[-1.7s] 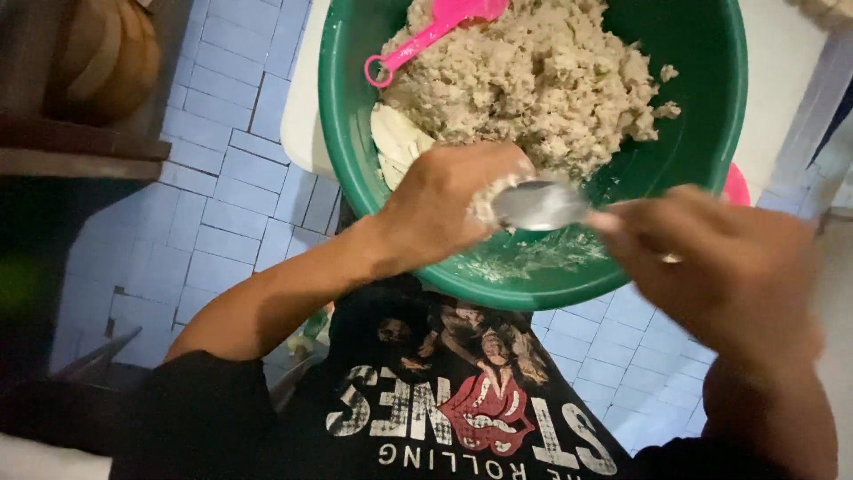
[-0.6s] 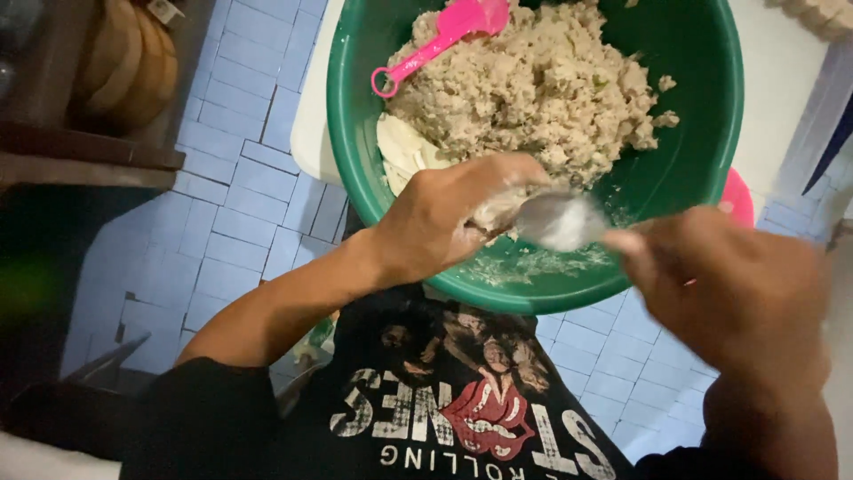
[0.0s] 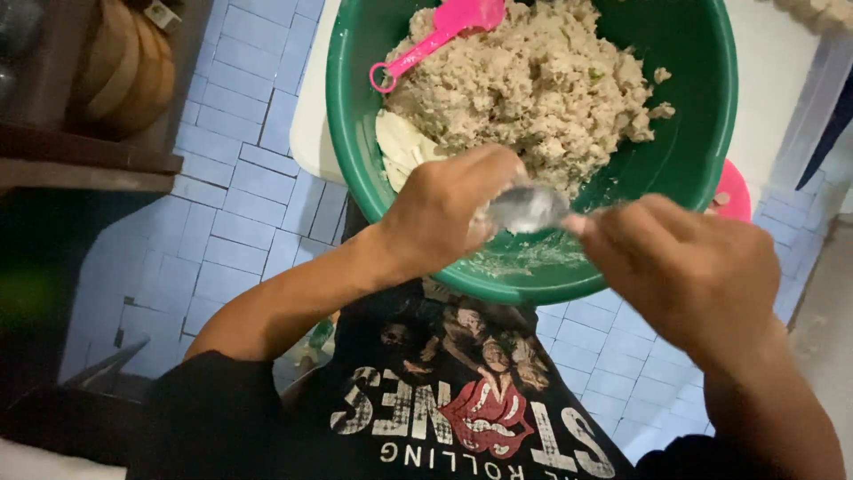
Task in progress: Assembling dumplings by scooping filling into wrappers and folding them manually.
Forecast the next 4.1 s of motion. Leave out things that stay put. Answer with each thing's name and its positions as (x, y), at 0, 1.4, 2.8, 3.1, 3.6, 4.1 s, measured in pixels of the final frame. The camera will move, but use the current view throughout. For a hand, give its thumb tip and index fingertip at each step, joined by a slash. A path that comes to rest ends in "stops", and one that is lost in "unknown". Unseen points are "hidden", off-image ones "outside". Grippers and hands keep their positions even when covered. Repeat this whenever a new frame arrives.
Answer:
metal spoon: (565, 219) (525, 216) stops
filled dumpling: (490, 211) (463, 197) (532, 228) (520, 224) (521, 221) (519, 196)
left hand: (516, 199)/(516, 189) (518, 206)/(505, 195) (538, 221)/(533, 222) (519, 234)/(549, 201) (530, 233)/(550, 196) (536, 218)/(547, 191)
right hand: (578, 234)/(622, 248) (736, 209)/(734, 212) (542, 282)/(538, 239) (553, 271)/(551, 226) (557, 287)/(560, 236) (556, 276)/(556, 225)

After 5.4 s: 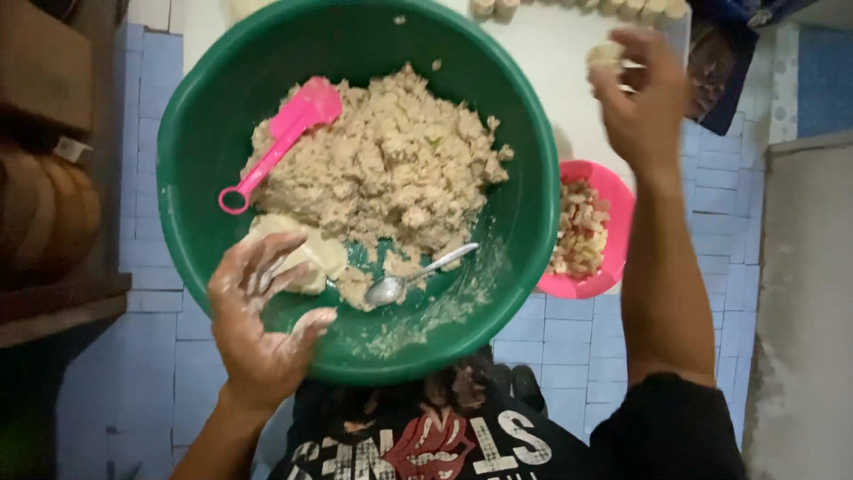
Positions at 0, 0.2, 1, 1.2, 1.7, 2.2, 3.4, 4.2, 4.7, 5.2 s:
metal spoon: (418, 275) (418, 275) (418, 275) (418, 275) (418, 275) (418, 275) (418, 275) (409, 282) (399, 259) (414, 274)
filled dumpling: (605, 59) (552, 28) (514, 1) hidden hidden hidden hidden hidden hidden hidden
round dumpling wrapper: hidden hidden hidden hidden hidden (303, 262) (292, 260) (258, 231) (265, 231) (264, 223)
left hand: (325, 317)/(255, 241) (296, 300)/(231, 247) (223, 291)/(180, 259) (188, 276)/(153, 257) (193, 258)/(156, 241) (261, 264)/(266, 236) (293, 263)/(283, 259) (251, 258)/(234, 207) (247, 252)/(228, 199) (232, 241)/(222, 200)
right hand: (594, 65)/(608, 37) (541, 30)/outside (531, 5)/outside (457, 83)/(450, 60) (308, 245)/(333, 257) (325, 247)/(319, 251) (304, 250)/(302, 242) (396, 266)/(429, 277) (405, 268)/(415, 277) (405, 285)/(431, 290)

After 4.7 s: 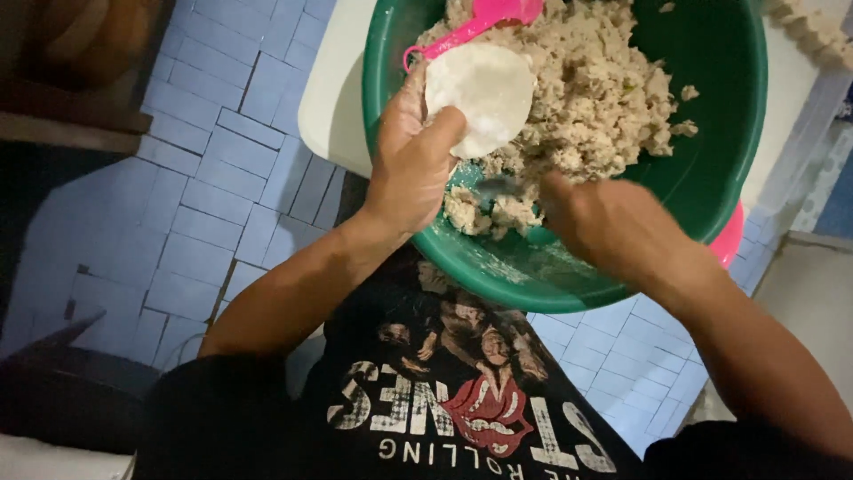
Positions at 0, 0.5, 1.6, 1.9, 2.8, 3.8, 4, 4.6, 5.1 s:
metal spoon: (530, 192) (524, 215) (592, 175) (636, 160) (627, 223) (664, 193) (616, 225) (583, 241) (743, 215)
round dumpling wrapper: (478, 99) (472, 91) (508, 179) (552, 157) (527, 183) (528, 192) (533, 194) (533, 197) (536, 187)
left hand: (461, 112)/(446, 47) (456, 92)/(417, 50) (531, 98)/(527, 96) (538, 124)/(567, 129) (522, 192)/(531, 177) (557, 208)/(567, 166) (553, 212)/(539, 186) (521, 202)/(555, 190) (553, 218)/(560, 154)
right hand: (555, 200)/(561, 212) (530, 220)/(552, 233) (629, 180)/(639, 176) (623, 191)/(631, 176) (664, 235)/(683, 239) (682, 201)/(708, 207) (642, 231)/(664, 235) (615, 258)/(650, 268) (794, 220)/(801, 221)

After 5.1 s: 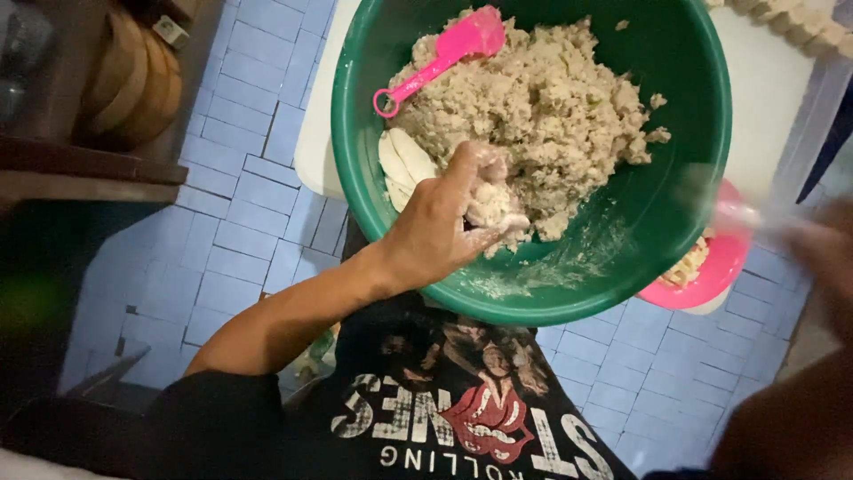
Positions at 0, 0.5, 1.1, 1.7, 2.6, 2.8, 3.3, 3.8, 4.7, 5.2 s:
metal spoon: (740, 216) (552, 233) (618, 230) (674, 234) (550, 251) (575, 217) (510, 222) stops
round dumpling wrapper: (490, 205) (487, 220) (496, 208) (494, 209) (516, 233) (497, 221) (515, 225) (504, 218) (521, 235) (532, 246)
left hand: (513, 233)/(505, 174) (490, 224)/(497, 203) (520, 237)/(504, 195) (495, 238)/(497, 184) (509, 240)/(533, 211) (527, 235)/(516, 211) (562, 241)/(539, 216) (546, 232)/(536, 213) (562, 224)/(547, 248) (545, 253)/(559, 221)
right hand: (787, 217)/(796, 217) (575, 241)/(608, 259) (622, 241)/(660, 256) (679, 225)/(696, 251) (577, 264)/(617, 276) (600, 225)/(636, 246) (737, 219)/(739, 212) (737, 206)/(740, 208) (567, 237)/(595, 230) (542, 329)/(548, 255)

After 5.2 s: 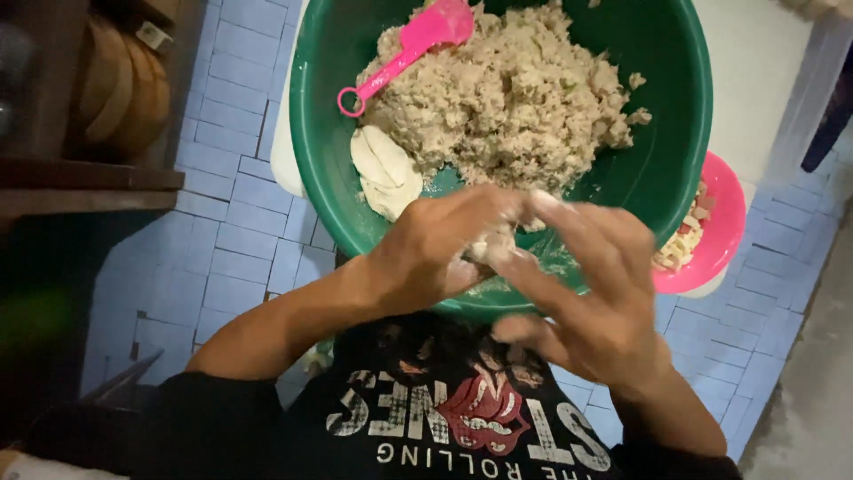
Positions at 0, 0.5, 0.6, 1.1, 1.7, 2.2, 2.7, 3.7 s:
round dumpling wrapper: (490, 245) (525, 230) (534, 216) outside outside stops
round dumpling wrapper: hidden hidden hidden (386, 179) (386, 179) (386, 179) (396, 187) (395, 117)
left hand: (509, 251)/(516, 218) (580, 330)/(543, 146) (580, 322)/(534, 133) (500, 197)/(444, 100) (480, 196)/(423, 104) (362, 113)/(359, 93) (413, 145)/(408, 157) (364, 97)/(382, 77)
right hand: (499, 331)/(503, 256) (508, 251)/(521, 204) (537, 236)/(546, 198) outside outside (611, 94)/(628, 63) (581, 131)/(595, 114) (506, 208)/(515, 206)

